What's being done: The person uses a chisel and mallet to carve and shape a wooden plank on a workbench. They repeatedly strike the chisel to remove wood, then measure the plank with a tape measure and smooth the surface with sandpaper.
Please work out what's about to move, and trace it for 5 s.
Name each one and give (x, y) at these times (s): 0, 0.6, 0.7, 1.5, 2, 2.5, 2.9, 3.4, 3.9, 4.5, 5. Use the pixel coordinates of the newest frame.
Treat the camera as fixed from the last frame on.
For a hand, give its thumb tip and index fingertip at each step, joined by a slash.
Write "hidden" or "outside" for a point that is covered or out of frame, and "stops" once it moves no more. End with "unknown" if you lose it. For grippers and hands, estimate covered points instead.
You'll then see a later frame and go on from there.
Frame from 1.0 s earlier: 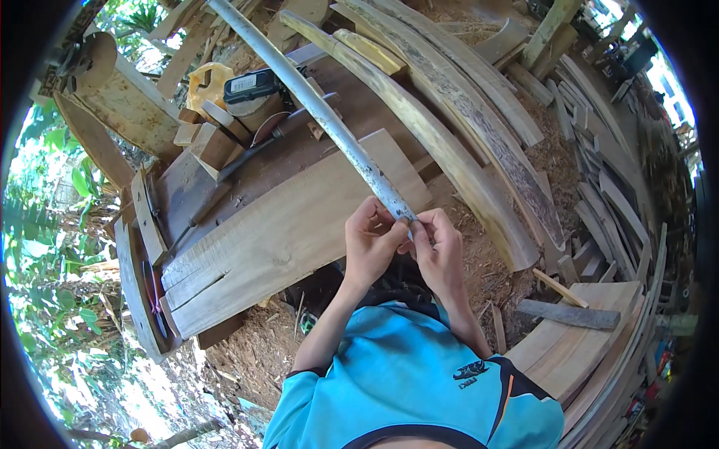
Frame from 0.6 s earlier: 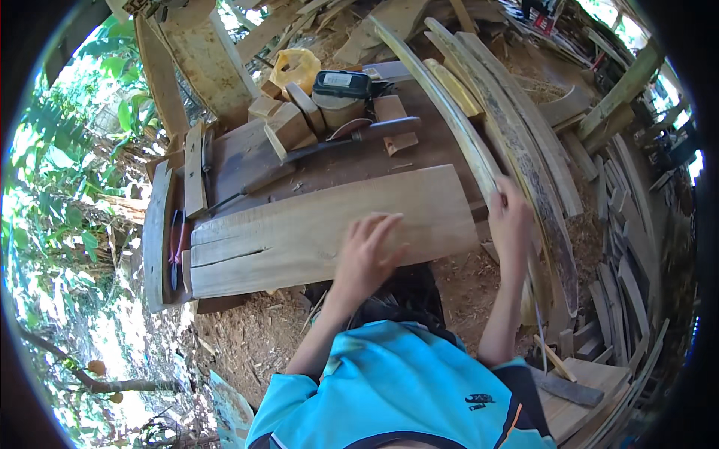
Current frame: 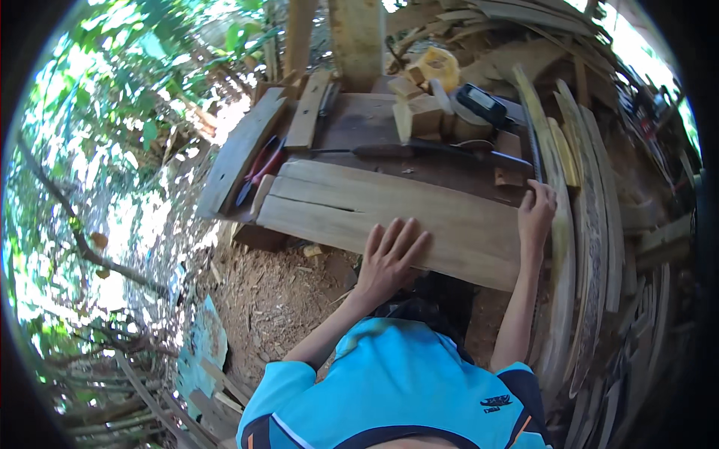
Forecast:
long metal saw blade: (537, 182) (542, 223) stops
gray sandpaper sheet: hidden hidden hidden (490, 108) (584, 103) (472, 227) (524, 231) (435, 270) (390, 230) (307, 198) (344, 208)
left hand: (417, 273)/(428, 233) (421, 270)/(426, 234) (419, 269)/(424, 234) (407, 261)/(422, 235) (402, 261)/(422, 236) (403, 266)/(415, 233) (392, 240)/(383, 192) (382, 221)/(380, 192) (336, 219)/(341, 192) (361, 206)/(356, 178) (380, 234)/(383, 198)
right hand: (527, 195)/(530, 182) (442, 215)/(446, 190) (440, 215)/(444, 191) (499, 121)/(499, 116) (603, 102)/(604, 98) (466, 240)/(468, 215) (481, 249)/(488, 225) (438, 280)/(440, 259) (418, 244)/(430, 207) (485, 230)/(501, 211) (486, 232)/(502, 211)

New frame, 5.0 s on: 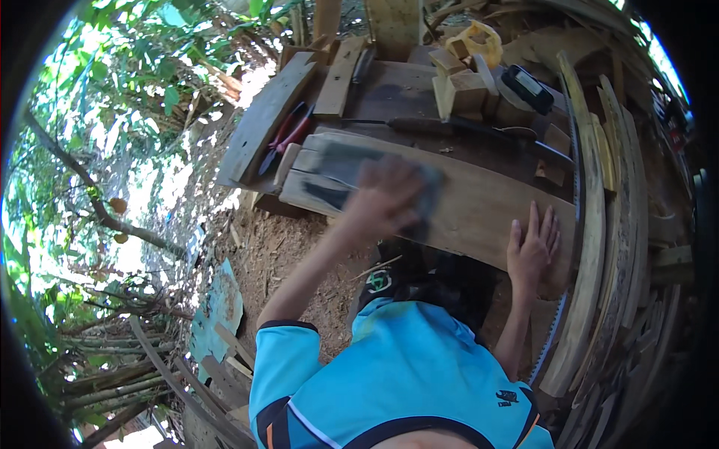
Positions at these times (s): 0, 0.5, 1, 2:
gray sandpaper sheet: (373, 185) (328, 167) (431, 221) (481, 222)
wide cracked wooden plank: (438, 200) (438, 200) (438, 200) (401, 212)
left hand: (409, 215)/(415, 178) (378, 182)/(375, 147) (441, 294)/(462, 278) (240, 222)/(242, 220)
right hand: (518, 223)/(537, 203) (519, 221)/(537, 201) (469, 246)/(464, 218) (491, 250)/(485, 227)

